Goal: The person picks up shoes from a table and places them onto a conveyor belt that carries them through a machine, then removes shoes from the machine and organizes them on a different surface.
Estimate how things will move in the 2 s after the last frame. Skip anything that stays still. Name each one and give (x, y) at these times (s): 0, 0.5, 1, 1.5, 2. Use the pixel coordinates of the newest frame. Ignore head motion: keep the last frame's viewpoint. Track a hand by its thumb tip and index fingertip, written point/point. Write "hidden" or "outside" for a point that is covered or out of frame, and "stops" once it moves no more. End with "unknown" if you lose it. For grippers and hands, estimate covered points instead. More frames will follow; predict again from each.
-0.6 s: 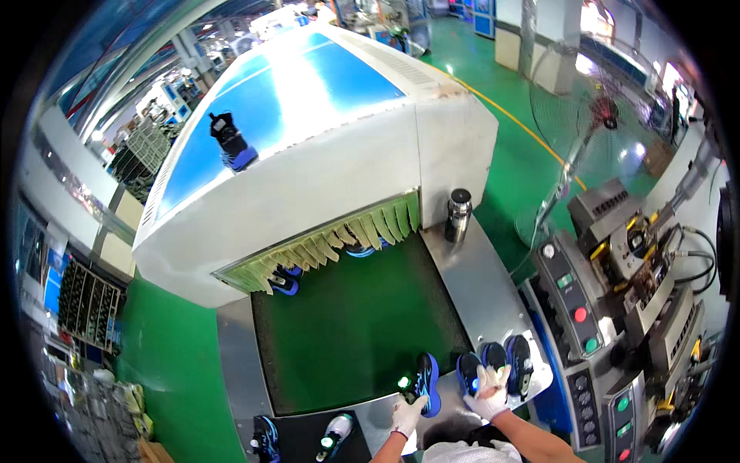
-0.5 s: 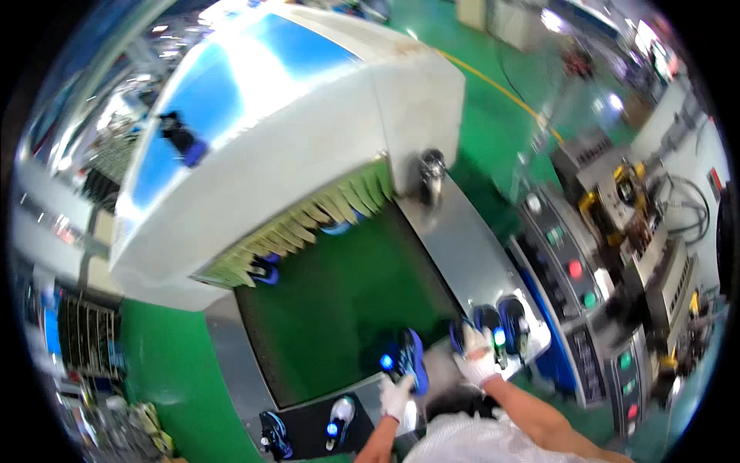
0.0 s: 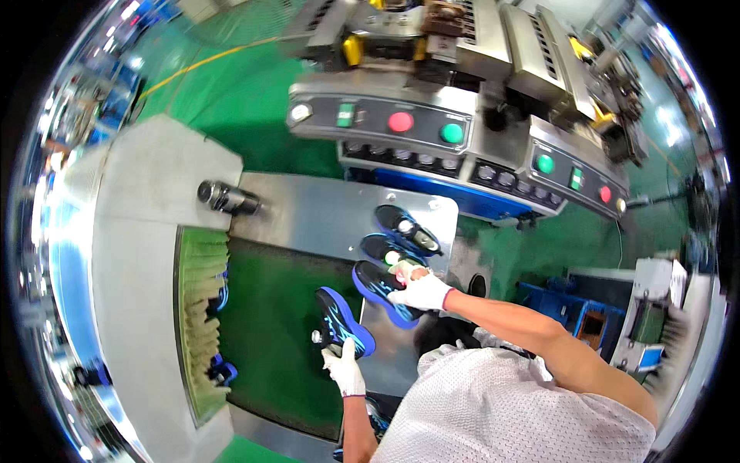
black sneaker with blue sole: (342, 324) (553, 330) (657, 374) (666, 364) hidden
black sneaker with blue sole: (384, 292) (580, 344) (627, 427) (653, 410) hidden
left hand: (351, 341)/(335, 339) (508, 347)/(488, 309) (639, 372)/(650, 348) (583, 355)/(582, 345) (316, 337)/(306, 337)
right hand: (394, 296)/(398, 272) (565, 358)/(566, 346) (620, 422)/(616, 437) (636, 373)/(644, 369) (516, 294)/(520, 273)

